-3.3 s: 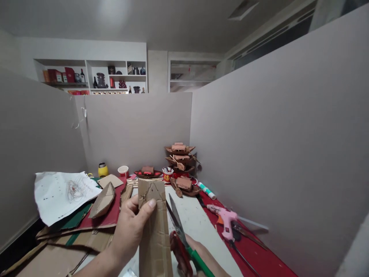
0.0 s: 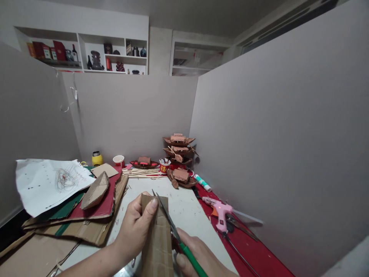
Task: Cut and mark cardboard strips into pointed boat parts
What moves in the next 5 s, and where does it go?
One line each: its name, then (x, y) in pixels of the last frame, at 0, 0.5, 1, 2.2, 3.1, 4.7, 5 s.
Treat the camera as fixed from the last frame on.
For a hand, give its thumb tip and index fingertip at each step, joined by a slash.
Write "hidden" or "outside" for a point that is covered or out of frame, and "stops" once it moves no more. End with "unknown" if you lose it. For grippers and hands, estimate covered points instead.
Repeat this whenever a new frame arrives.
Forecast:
long brown cardboard strip: (157, 242) (156, 242) (163, 249) hidden hidden (73, 213) (84, 210)
scissors with green and orange handles: (178, 240) (177, 239) (199, 216) hidden hidden (174, 268) (173, 272)
left hand: (157, 200)/(156, 214) (157, 199)/(155, 211) (162, 198)/(166, 209) (169, 210)/(163, 210) outside (125, 228)/(118, 249) (130, 228)/(123, 245)
right hand: (176, 258)/(168, 249) (174, 255)/(175, 259) (184, 218)/(186, 232) unknown

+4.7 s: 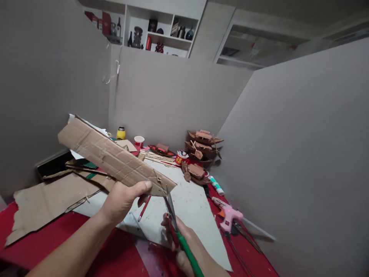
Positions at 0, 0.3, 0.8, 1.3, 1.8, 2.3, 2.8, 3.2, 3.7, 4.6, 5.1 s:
long brown cardboard strip: (112, 158) (120, 159) (124, 156) (128, 157) (126, 158) (128, 161) (130, 162) (134, 167) (138, 169) (170, 180) (180, 175)
scissors with green and orange handles: (176, 229) (177, 230) (173, 224) (173, 222) (173, 225) (174, 224) (174, 226) (175, 222) (176, 222) (195, 200) (199, 193)
left hand: (149, 182)/(141, 194) (153, 185)/(145, 194) (155, 183)/(149, 187) (159, 183)/(152, 189) (156, 179)/(152, 179) (159, 184)/(158, 184) (157, 179)/(156, 176) (161, 185)/(161, 182) (160, 186)/(160, 184) (167, 189)/(164, 202) (151, 216)/(155, 210)
right hand: (163, 246)/(160, 227) (172, 256)/(162, 230) (171, 247)/(163, 233) (170, 240)/(165, 234) (167, 238)/(171, 246) (168, 234)/(169, 240) (167, 235)/(165, 242) (169, 229)/(170, 239) (167, 232)/(170, 242) (180, 211)/(183, 206) (189, 202)/(190, 198)

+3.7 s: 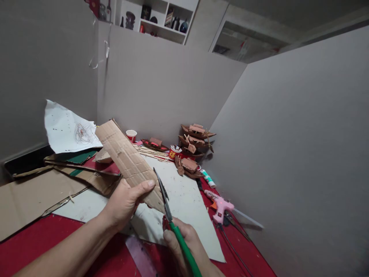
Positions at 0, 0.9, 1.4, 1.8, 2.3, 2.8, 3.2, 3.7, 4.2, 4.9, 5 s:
long brown cardboard strip: (129, 163) (166, 176) (180, 171) (176, 176) (144, 203) (115, 204) (121, 193) (120, 190) (120, 207) (161, 241) (163, 240)
scissors with green and orange handles: (170, 219) (190, 195) (193, 187) (188, 189) (166, 203) (180, 194) (184, 197) stops
red pencil: (136, 207) (136, 207) (136, 207) (136, 207) (136, 207) (136, 207) (136, 220) (148, 248) (200, 264) (229, 212) (224, 211)
clear plastic ruler: (140, 255) (140, 255) (140, 255) (140, 255) (140, 255) (140, 255) (140, 255) (140, 248) (174, 234) (178, 221) (177, 227)
small green-backed cardboard offcut: hidden (146, 215) (144, 213) outside hidden hidden hidden hidden hidden hidden hidden
left hand: (154, 181)/(154, 179) (162, 184)/(158, 198) (143, 213)/(148, 207) outside/(109, 259) (140, 185)/(137, 178) (121, 180)/(120, 173) (125, 174)/(125, 166) (120, 175)/(119, 170) (126, 186)/(126, 176) (159, 217)/(163, 202) (158, 217)/(163, 201)
right hand: (162, 233)/(164, 242) (176, 208)/(178, 201) (185, 198)/(185, 192) (182, 206)/(181, 197) (160, 238)/(161, 220) (186, 204)/(188, 205) (141, 202)/(138, 200) (150, 259)/(153, 243) (176, 247)/(180, 256) (184, 215)/(180, 208) (182, 217)/(178, 211)

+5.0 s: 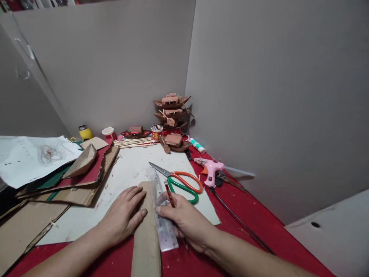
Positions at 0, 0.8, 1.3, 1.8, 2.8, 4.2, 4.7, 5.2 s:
long brown cardboard strip: (147, 233) (154, 236) (155, 224) (155, 226) (151, 230) stops
red pencil: (170, 195) (167, 200) (162, 195) (162, 196) (180, 171) (174, 170) (170, 173) (162, 178)
clear plastic ruler: (163, 213) (142, 231) (143, 220) (144, 221) (150, 197) (132, 181) stops
left hand: (143, 210)/(147, 192) (149, 220)/(155, 196) (151, 222)/(153, 193) (139, 213)/(158, 200) (132, 200)/(128, 207) (118, 188)/(121, 183) (120, 188)/(123, 184) (121, 187)/(124, 183)
right hand: (154, 207)/(155, 200) (156, 208)/(157, 215) (157, 204)/(154, 205) (156, 206)/(153, 205) (170, 177)/(171, 171) (167, 167)/(171, 169) (160, 174)/(162, 174) (154, 177)/(154, 180)

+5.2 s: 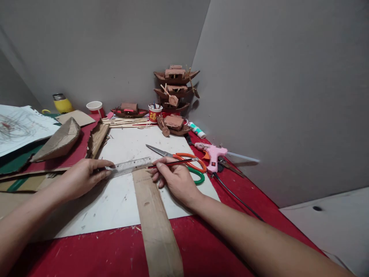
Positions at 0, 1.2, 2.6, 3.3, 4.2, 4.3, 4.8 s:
red pencil: (173, 162) (184, 160) (203, 153) (208, 148) (187, 158) (186, 158) (180, 168)
clear plastic ruler: (128, 166) (135, 166) (149, 156) (150, 160) (146, 162) stops
left hand: (112, 173)/(116, 169) (121, 179)/(123, 165) (119, 164)/(120, 162) (137, 161)/(140, 161) (136, 164)/(141, 160) stops
right hand: (156, 162)/(154, 166) (170, 151)/(164, 151) (177, 163)/(176, 167) (190, 140)/(177, 144) (167, 154)/(165, 154) (168, 153)/(165, 154) (161, 161)/(158, 160)

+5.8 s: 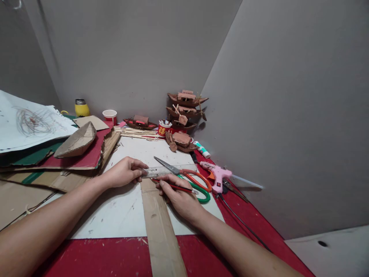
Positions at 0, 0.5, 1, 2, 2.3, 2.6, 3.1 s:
red pencil: (175, 185) (177, 185) (176, 185) (194, 186) (183, 191) (181, 204) (174, 216)
clear plastic ruler: (157, 172) (157, 172) (157, 171) (162, 187) (162, 178) (164, 187) (162, 200)
left hand: (145, 173)/(149, 170) (145, 173)/(149, 171) (146, 173)/(150, 171) (149, 166)/(151, 166) (145, 162)/(149, 161) (148, 176)/(151, 172) (147, 211)/(157, 196)
right hand: (161, 181)/(156, 182) (162, 181)/(157, 183) (162, 181)/(158, 183) (176, 191)/(174, 166) (176, 191)/(170, 174) (179, 203)/(173, 185) (178, 214)/(167, 200)

